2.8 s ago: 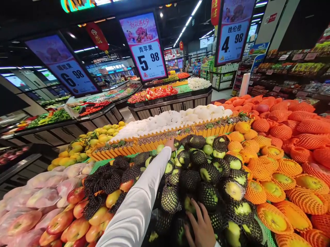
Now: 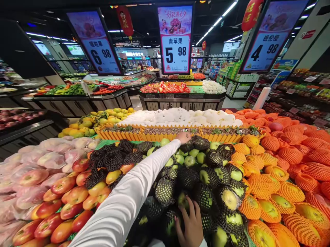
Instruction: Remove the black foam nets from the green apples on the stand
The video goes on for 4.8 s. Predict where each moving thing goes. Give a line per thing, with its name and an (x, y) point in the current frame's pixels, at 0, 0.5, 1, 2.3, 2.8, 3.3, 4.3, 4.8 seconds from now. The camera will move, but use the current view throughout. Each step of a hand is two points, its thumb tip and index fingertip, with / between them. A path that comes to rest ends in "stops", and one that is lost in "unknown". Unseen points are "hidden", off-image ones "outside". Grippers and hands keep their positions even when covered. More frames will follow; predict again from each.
green apple: (165, 142) (165, 142) (155, 136) (145, 196) (139, 196) (139, 196) (139, 196) (147, 194)
black foam net: (133, 159) (133, 159) (133, 159) (133, 159) (125, 179) (111, 197) (153, 218) hidden
left hand: (191, 138)/(191, 139) (171, 142)/(169, 139) (155, 129)/(151, 130) (152, 200)/(154, 181) (121, 174)/(120, 172) (104, 199)/(105, 196) (149, 217)/(152, 215) (152, 202)/(144, 185)
right hand: (178, 218)/(178, 207) (180, 216)/(179, 207) (178, 215)/(179, 207) (178, 216)/(181, 210) (178, 216)/(180, 209) (180, 229)/(179, 215) outside/(182, 235) (205, 240)/(199, 229)

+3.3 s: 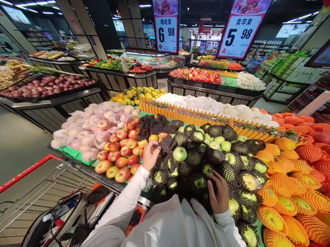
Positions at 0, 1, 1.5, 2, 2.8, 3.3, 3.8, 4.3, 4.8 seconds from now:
green apple: (179, 154) (179, 154) (185, 154) (203, 169) (207, 168) (208, 169) (205, 165) (194, 170) (197, 173)
black foam net: (156, 150) (185, 173) hidden hidden (209, 191) (205, 182) (210, 177) (193, 184) (196, 183)
left hand: (160, 147)/(159, 146) (189, 167)/(190, 167) (187, 161)/(184, 147) (204, 176)/(206, 160) (203, 182)/(205, 176) (210, 168)/(204, 163) (209, 163)/(207, 165) (187, 168)/(188, 164) (191, 170)/(192, 165)
right hand: (209, 183)/(208, 175) (220, 197)/(207, 189) (227, 197)/(221, 190) (226, 191)/(227, 186) (226, 185)/(221, 181) (222, 183)/(213, 181) (223, 178)/(219, 176) (199, 186)/(199, 178) (205, 185)/(207, 169)

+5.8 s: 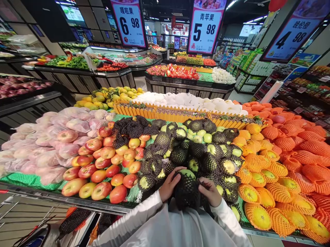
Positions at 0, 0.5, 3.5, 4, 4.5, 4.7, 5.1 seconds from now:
green apple: (187, 180) (189, 188) (203, 191) (203, 189) (191, 193) (189, 168) (189, 163)
black foam net: (187, 189) (188, 189) (200, 189) (197, 187) (191, 193) (189, 168) (189, 163)
left hand: (181, 174)/(187, 170) (181, 175)/(188, 175) (195, 206)/(186, 198) (180, 176)/(182, 175) (193, 208)/(193, 175) (189, 178)/(189, 157) (187, 174)/(192, 152)
right hand: (199, 185)/(199, 188) (197, 180)/(198, 185) (216, 188)/(200, 173) (212, 187)/(201, 176) unknown

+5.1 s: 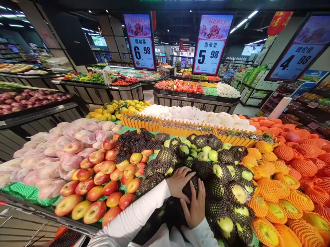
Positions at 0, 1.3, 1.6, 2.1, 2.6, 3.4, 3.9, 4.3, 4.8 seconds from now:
green apple: hidden (177, 131) (173, 150) (164, 171) (165, 174) (167, 175) (165, 178) stops
black foam net: hidden hidden hidden hidden hidden hidden hidden (155, 148) (143, 159)
left hand: (190, 200)/(196, 173) (181, 134)/(175, 128) (177, 159)/(174, 142) (169, 182)/(167, 160) (167, 184)/(167, 163) (170, 184)/(170, 166) (167, 171)/(169, 162) (152, 154)/(154, 149) (148, 158)/(144, 156)

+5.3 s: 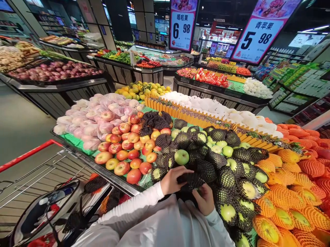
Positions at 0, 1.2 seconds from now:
black foam net: (191, 181) (185, 164)
left hand: (189, 181)/(194, 173) (182, 161)/(178, 165)
right hand: (192, 187)/(191, 179) (190, 153)/(190, 155)

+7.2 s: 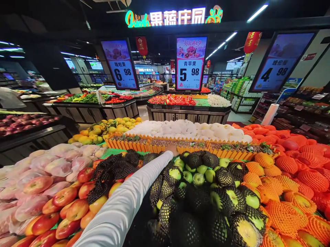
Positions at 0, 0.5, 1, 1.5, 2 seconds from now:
green apple: hidden hidden (168, 155) (152, 213) (151, 212)

